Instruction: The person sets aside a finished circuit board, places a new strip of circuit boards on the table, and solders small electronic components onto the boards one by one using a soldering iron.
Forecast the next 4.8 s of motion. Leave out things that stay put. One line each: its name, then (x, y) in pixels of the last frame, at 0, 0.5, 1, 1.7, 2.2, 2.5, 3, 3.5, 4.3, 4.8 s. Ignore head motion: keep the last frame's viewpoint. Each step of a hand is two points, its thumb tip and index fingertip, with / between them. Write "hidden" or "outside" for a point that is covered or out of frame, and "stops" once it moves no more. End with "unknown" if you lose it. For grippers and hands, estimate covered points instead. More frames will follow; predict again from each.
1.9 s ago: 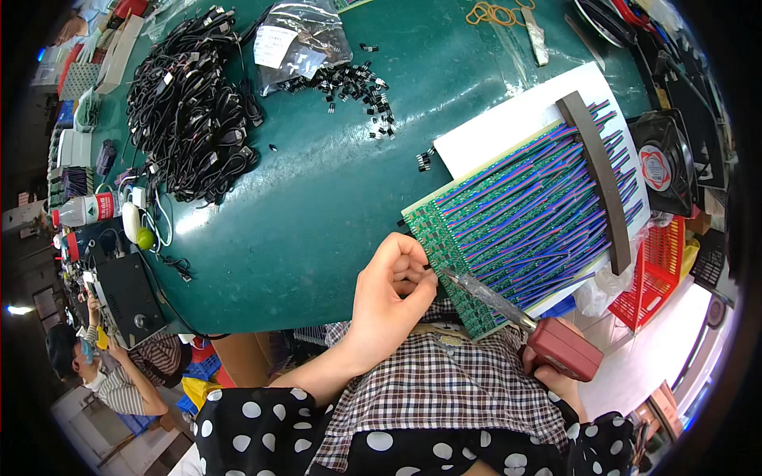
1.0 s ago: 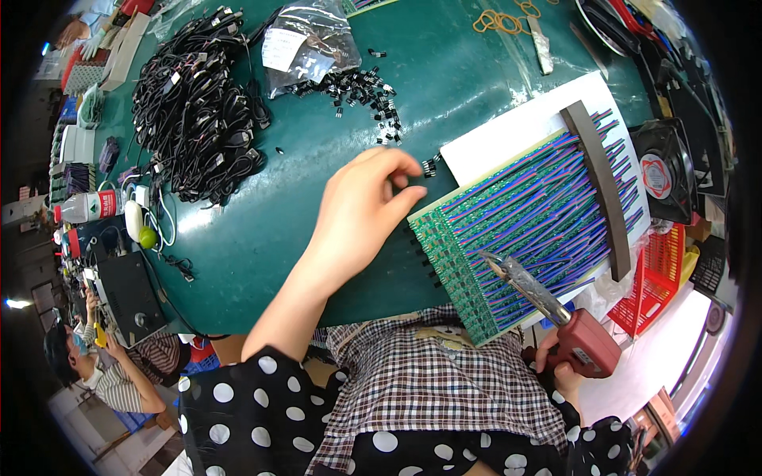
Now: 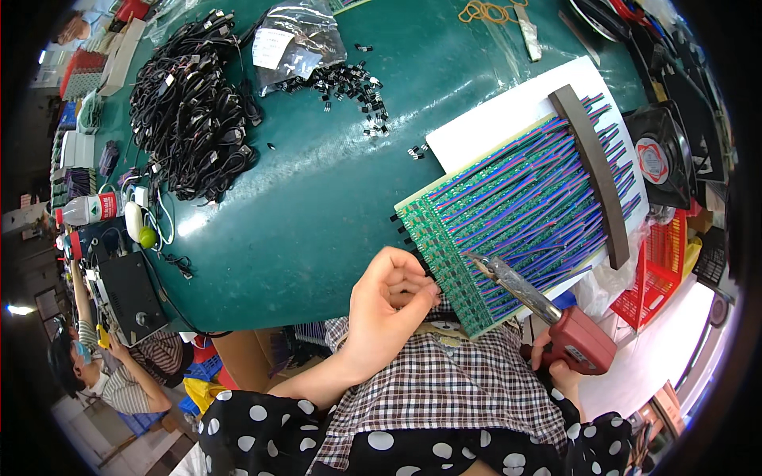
soldering gun with dark red handle: (567, 327) (550, 339) (544, 337) (548, 339) (579, 343) (665, 364) (690, 225) (682, 319) (655, 328) (603, 324)
small black electronic component: hidden hidden hidden hidden hidden hidden hidden hidden (404, 144) (441, 306)
left hand: (433, 288)/(424, 274) (433, 284)/(417, 268) (434, 279)/(417, 266) (431, 282)/(416, 267) (428, 280)/(411, 266) (403, 273)/(390, 257) (302, 208)/(303, 212) (411, 159)/(406, 143) (394, 151)/(398, 143) (429, 305)/(431, 298)
right hand: (551, 374)/(547, 320) (531, 380)/(539, 333) (526, 380)/(537, 329) (532, 381)/(539, 332) (549, 384)/(552, 347) (638, 388)/(646, 344) (673, 237)/(683, 223) (669, 332)/(672, 306) (629, 366)/(642, 315) (581, 369)/(581, 318)

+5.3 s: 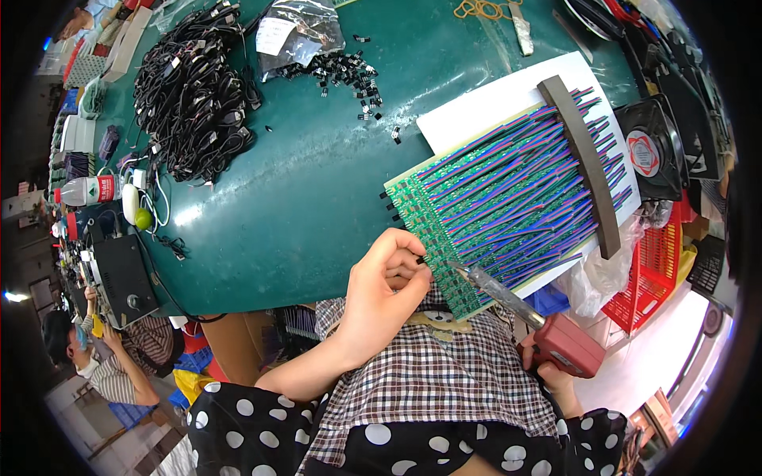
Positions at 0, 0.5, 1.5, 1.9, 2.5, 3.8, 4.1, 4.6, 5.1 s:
soldering gun with dark red handle: (552, 333) (541, 336) (541, 336) (536, 333) (568, 327) (569, 324) (566, 325) (541, 333) (547, 337)
small black electronic component: (396, 139) (396, 139) (396, 139) (396, 139) (396, 139) (394, 257) (388, 252) (418, 288) (430, 276)
left hand: (427, 273)/(420, 255) (425, 275)/(420, 255) (426, 271)/(422, 253) (426, 271)/(422, 251) (429, 272)/(424, 250) (384, 258)/(385, 247) (379, 254)/(384, 247) (412, 287)/(415, 280) (431, 288)/(419, 274)
right hand: (530, 377)/(537, 322) (520, 376)/(533, 327) (515, 374)/(533, 325) (513, 373)/(530, 322) (554, 372)/(539, 333) (553, 371)/(544, 322) (549, 373)/(545, 320) (515, 374)/(533, 324) (520, 377)/(533, 331)

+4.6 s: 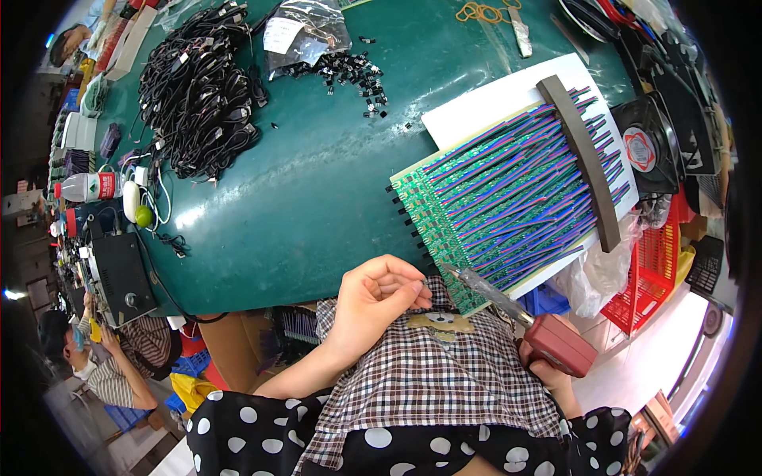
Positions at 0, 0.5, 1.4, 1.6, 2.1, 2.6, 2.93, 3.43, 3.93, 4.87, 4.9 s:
soldering gun with dark red handle: (543, 331) (550, 334) (540, 338) (538, 337) (534, 336) (540, 336) (541, 336) (570, 323) (571, 329) (584, 328) (583, 327)
small black electronic component: (423, 283) (434, 271) (432, 267) (432, 266) (432, 267) (433, 267) (433, 267) (437, 275) hidden hidden hidden
left hand: (416, 283)/(420, 276) (435, 283)/(423, 269) (435, 276)/(423, 266) (435, 274)/(424, 265) (435, 274)/(424, 266) (435, 274)/(426, 267) (436, 275)/(425, 267) (388, 190)/(380, 179) (395, 127)/(393, 122) (377, 295)/(384, 288) (383, 301)/(389, 293)
right hand: (519, 372)/(535, 322) (523, 375)/(535, 329) (515, 377)/(533, 328) (513, 378)/(533, 327) (508, 374)/(531, 323) (520, 375)/(532, 332) (520, 377)/(532, 333) (554, 369)/(547, 322) (553, 376)/(553, 321) (565, 371)/(559, 327) (565, 372)/(561, 327)

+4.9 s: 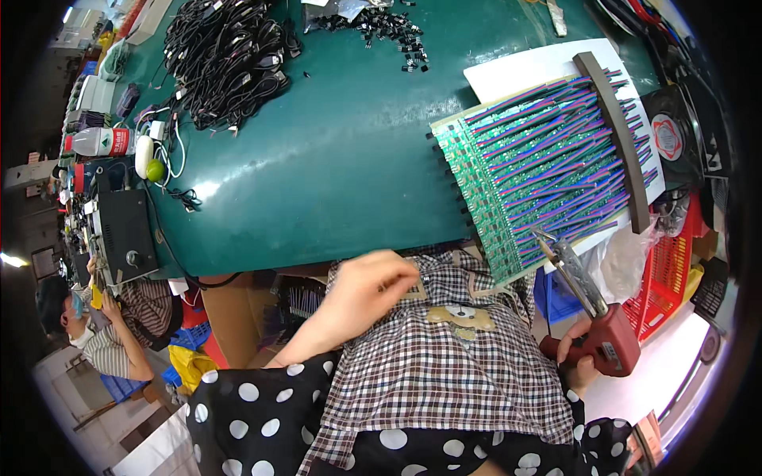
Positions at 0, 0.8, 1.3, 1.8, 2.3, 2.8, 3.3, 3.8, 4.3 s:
soldering gun with dark red handle: (607, 325) (607, 329) (594, 329) (592, 327) (575, 338) (564, 339) (559, 335) (564, 339) (558, 336)
small black electronic component: hidden hidden (458, 273) (461, 270) (455, 250) stops
left hand: (403, 277)/(410, 269) (438, 288)/(440, 283) (450, 272)/(458, 267) (455, 274)/(463, 260) (458, 264)/(440, 248) (462, 258)/(446, 241) stops
right hand: (587, 371)/(583, 325) (586, 370)/(583, 319) (578, 373)/(564, 328) (577, 372)/(562, 330) (553, 375)/(549, 339) (539, 381)/(553, 332) (531, 379)/(554, 325) (539, 380)/(553, 332) (531, 378)/(556, 326)

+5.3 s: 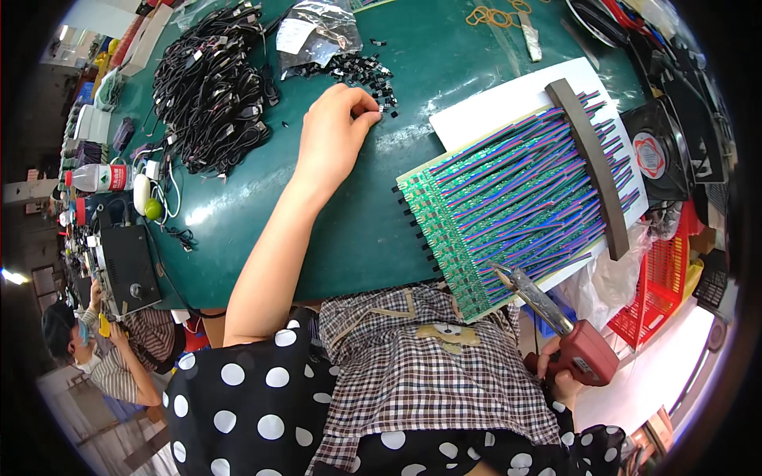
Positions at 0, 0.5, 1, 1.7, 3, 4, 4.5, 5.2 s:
soldering gun with dark red handle: (577, 339) (571, 340) (558, 350) (547, 353) (571, 344) (566, 349) (542, 358) (552, 358)
small black electronic component: (381, 109) (383, 249) (443, 288) (441, 285) hidden hidden hidden hidden
small black electronic component: hidden hidden hidden hidden hidden (423, 292) (445, 307) (451, 297)
left hand: (370, 118)/(369, 105) (376, 247)/(380, 242) (442, 296)/(425, 278) (444, 297)/(433, 276) (397, 202)/(390, 184) (411, 291)/(419, 284) (437, 314)/(441, 296) (451, 304)/(442, 292)
right hand: (560, 382)/(555, 336) (556, 383)/(552, 337) (550, 391)/(537, 355) (526, 391)/(541, 347) (553, 387)/(550, 342) (550, 392)/(547, 344) (520, 397)/(541, 347) (531, 396)/(543, 349)

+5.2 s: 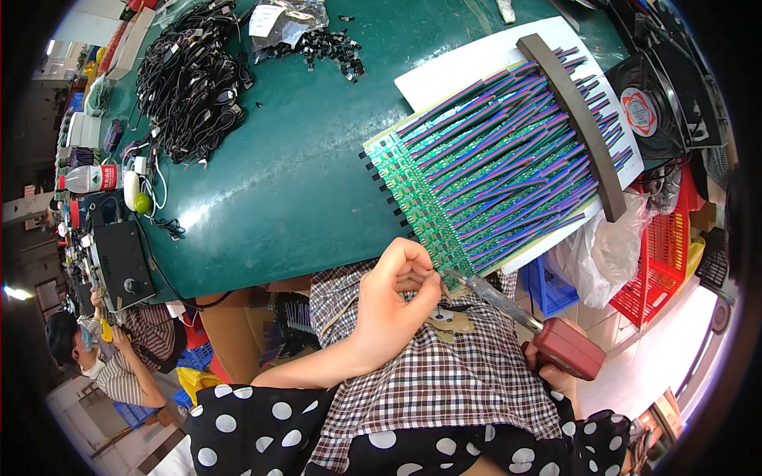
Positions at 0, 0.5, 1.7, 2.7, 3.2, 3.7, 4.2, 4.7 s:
soldering gun with dark red handle: (552, 337) (546, 336) (571, 323) (570, 325) (569, 331) (552, 336) (546, 335) (544, 336)
small black electronic component: (260, 104) (260, 104) (260, 104) (347, 237) (436, 286) (438, 279) stops
left hand: (437, 278)/(426, 265) (435, 279)/(427, 263) (271, 115)/(257, 106) (340, 241)/(348, 226) (430, 292)/(426, 280) (438, 284)/(427, 271) stops
right hand: (532, 378)/(543, 327) (522, 377)/(542, 324) (555, 371)/(554, 317) (555, 370)/(551, 318) (552, 378)/(546, 328) (540, 380)/(544, 323) (529, 375)/(539, 325) (527, 374)/(538, 327)

